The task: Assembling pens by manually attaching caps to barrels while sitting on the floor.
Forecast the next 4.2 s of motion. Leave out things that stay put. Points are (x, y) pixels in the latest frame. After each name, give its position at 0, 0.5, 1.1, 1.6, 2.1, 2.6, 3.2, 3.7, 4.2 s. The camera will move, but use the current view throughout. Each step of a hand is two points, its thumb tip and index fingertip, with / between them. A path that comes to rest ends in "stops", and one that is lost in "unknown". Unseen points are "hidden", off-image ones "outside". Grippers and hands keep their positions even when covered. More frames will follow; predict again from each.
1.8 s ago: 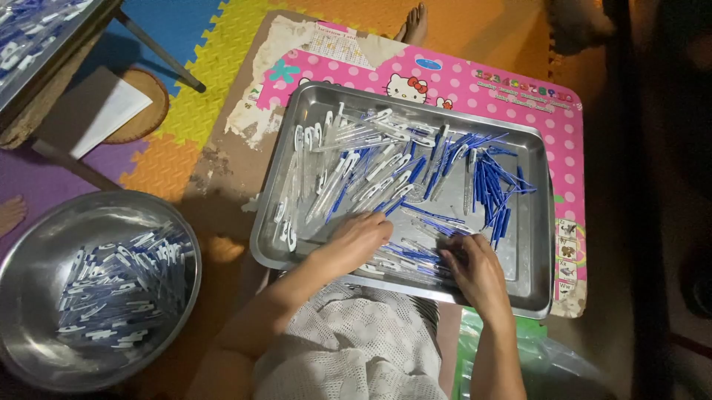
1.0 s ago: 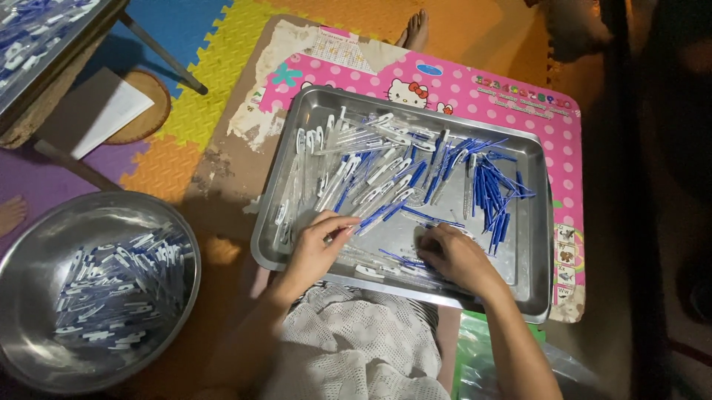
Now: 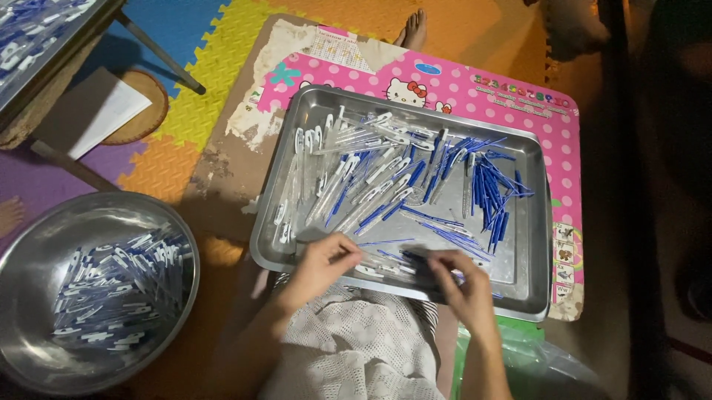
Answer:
thin blue ink refill: hidden hidden (396, 271) (398, 275) (431, 276) (431, 281) (476, 291) (460, 290) (427, 284)
left hand: (361, 260)/(361, 256) (345, 237)/(354, 232) (365, 275)/(367, 264) (366, 282)/(374, 267) (381, 271)/(382, 239) (396, 283)/(399, 271) (387, 277)/(386, 263) (389, 279)/(389, 267) (410, 293)/(411, 285)
right hand: (432, 265)/(428, 257) (392, 248)/(394, 242) (424, 279)/(417, 268) (435, 285)/(421, 276) (447, 281)/(441, 268) (442, 284)/(447, 276) (482, 295)/(483, 290) (467, 297)/(467, 288) (435, 284)/(424, 282)

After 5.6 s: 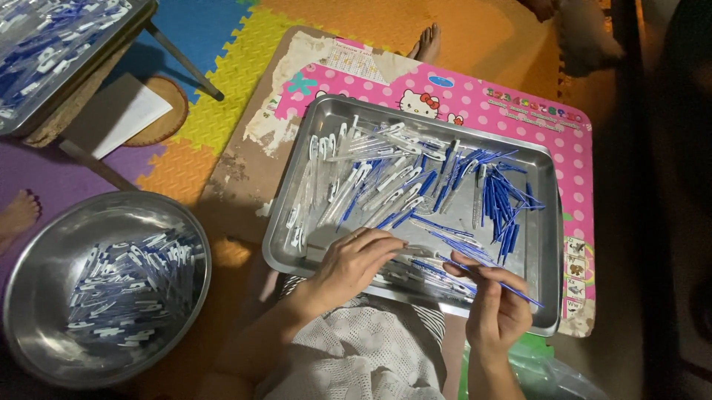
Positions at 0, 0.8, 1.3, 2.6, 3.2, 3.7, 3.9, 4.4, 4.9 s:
thin blue ink refill: (498, 283) (411, 283) hidden hidden hidden hidden hidden hidden hidden
clear pen barrel with white clip: (398, 251) (370, 301) (365, 296) (368, 252) (358, 244) (358, 247) (360, 247) (394, 258) (405, 292)
blue pen cap: hidden hidden hidden hidden hidden hidden hidden (435, 279) (454, 288)
left hand: (393, 257)/(399, 241) (355, 316)/(364, 311) (353, 307)/(358, 306) (361, 266)/(375, 258) (355, 254)/(368, 241) (356, 255)/(369, 243) (356, 256)/(369, 244) (392, 278)/(403, 267) (400, 316)/(412, 298)
right hand: (492, 284)/(481, 273) (403, 294)/(445, 261) (372, 292)/(376, 268) (487, 276)/(489, 269) (442, 283)/(443, 270) (428, 240)/(430, 232) (427, 241)/(430, 233) (436, 288)/(431, 250) (466, 282)/(467, 269)

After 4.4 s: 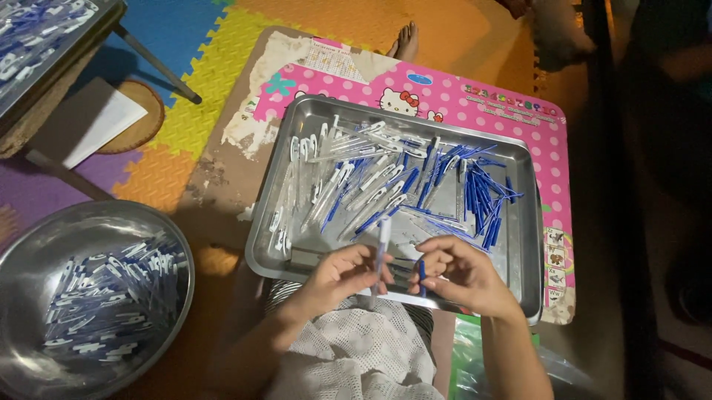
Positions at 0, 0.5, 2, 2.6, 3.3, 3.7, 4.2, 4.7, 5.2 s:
clear pen barrel with white clip: (380, 258) (392, 291) (425, 292) (420, 284) (435, 286) (433, 283) (426, 276) (411, 268) (404, 278)
blue pen cap: (422, 277) (440, 285) (463, 262) (458, 268) (463, 259) (462, 256) (449, 250) (438, 245) (438, 246)
left hand: (379, 277)/(390, 266) (388, 315)/(400, 296) (404, 327)/(409, 297) (408, 295)/(404, 278) (415, 326)/(423, 290) (413, 323)/(422, 292) (413, 317)/(417, 289) (397, 287)/(394, 274) (393, 283)/(392, 272)
right hand: (423, 285)/(417, 247) (451, 278)/(451, 266) (465, 270)/(464, 251) (460, 275)/(456, 260) (473, 261)/(459, 248) (468, 258)/(453, 243) (451, 278)/(446, 236) (406, 276)/(440, 215) (445, 263)/(429, 288)

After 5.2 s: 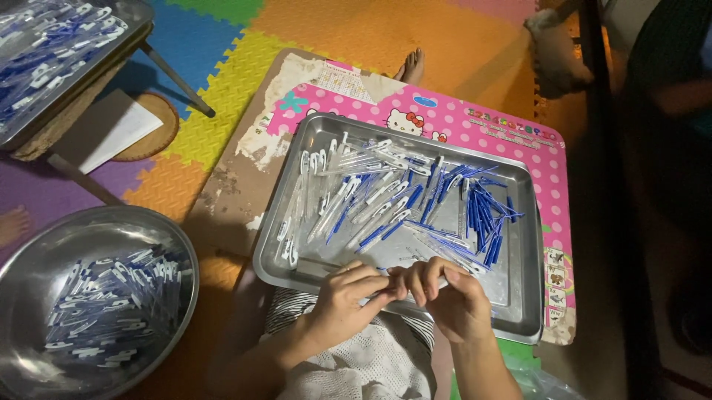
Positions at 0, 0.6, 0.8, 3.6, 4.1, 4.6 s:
thin blue ink refill: hidden hidden hidden hidden (392, 232) (414, 335)
left hand: (396, 294)/(395, 284) (399, 305)/(404, 284) (397, 300)/(394, 293) (348, 201)/(360, 193) (391, 229)/(392, 237) (413, 373)/(428, 371)
right hand: (447, 274)/(432, 298) (399, 284)/(399, 271) (462, 274)/(413, 296) unknown

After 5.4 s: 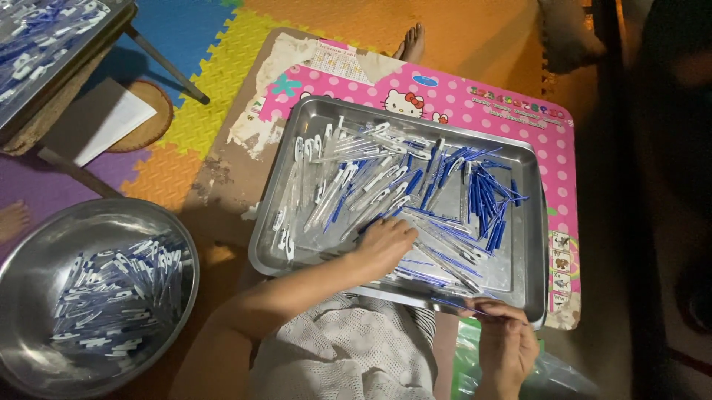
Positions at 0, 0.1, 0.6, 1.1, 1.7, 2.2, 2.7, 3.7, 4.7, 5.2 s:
thin blue ink refill: (456, 306) (459, 301) (447, 292) (457, 288) (518, 313) (493, 319) (484, 315) (488, 286) (470, 283) (430, 293)
clear pen barrel with white clip: hidden hidden hidden hidden hidden hidden hidden hidden (372, 263) (366, 307)
left hand: (401, 247)/(411, 236) (405, 245)/(410, 242) (410, 283)/(409, 272) (401, 290)/(405, 279) (403, 295)/(407, 281) (407, 301)/(408, 288) (408, 303)/(410, 290) (337, 202)/(329, 183) (361, 259)/(379, 250) (351, 319)/(368, 310)
right hand: (509, 322)/(487, 310) (512, 321)/(488, 309) (516, 320)/(492, 307) (465, 292)/(491, 273) (486, 301)/(480, 295) (478, 315)/(463, 306) (470, 313)/(455, 305) (491, 288)/(487, 281) (461, 286)/(451, 278) (407, 309)/(466, 258)

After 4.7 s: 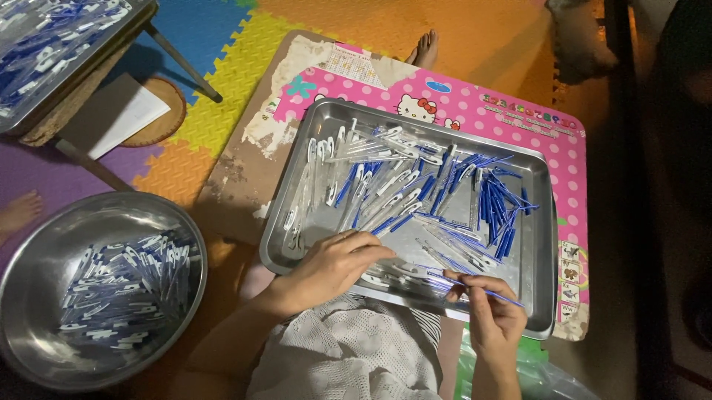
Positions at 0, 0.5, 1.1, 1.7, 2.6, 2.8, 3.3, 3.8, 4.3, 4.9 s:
thin blue ink refill: (481, 289) (440, 297) hidden hidden hidden hidden hidden hidden hidden hidden
clear pen barrel with white clip: (384, 264) (375, 309) (368, 294) (358, 270) (347, 238) (357, 231) (356, 240) (357, 244) (418, 262) (384, 259)
blue pen cap: hidden hidden hidden hidden hidden hidden hidden (484, 217) (432, 271) (433, 267)
left hand: (372, 260)/(391, 252) (359, 320)/(377, 312) (353, 307)/(366, 301) (353, 280)/(366, 270) (343, 247)/(353, 233) (352, 242)/(364, 227) (353, 247)/(365, 231) (355, 252)/(365, 239) (413, 279)/(426, 263) (382, 273)/(393, 257)
right hand: (471, 291)/(462, 283) (416, 312)/(477, 263) (420, 300)/(419, 282) (440, 279)/(433, 269) (462, 240)/(449, 230) (467, 250)/(452, 239) (486, 223)/(492, 208) (489, 230)/(484, 220) (430, 280)/(422, 267) (426, 275)/(418, 269)

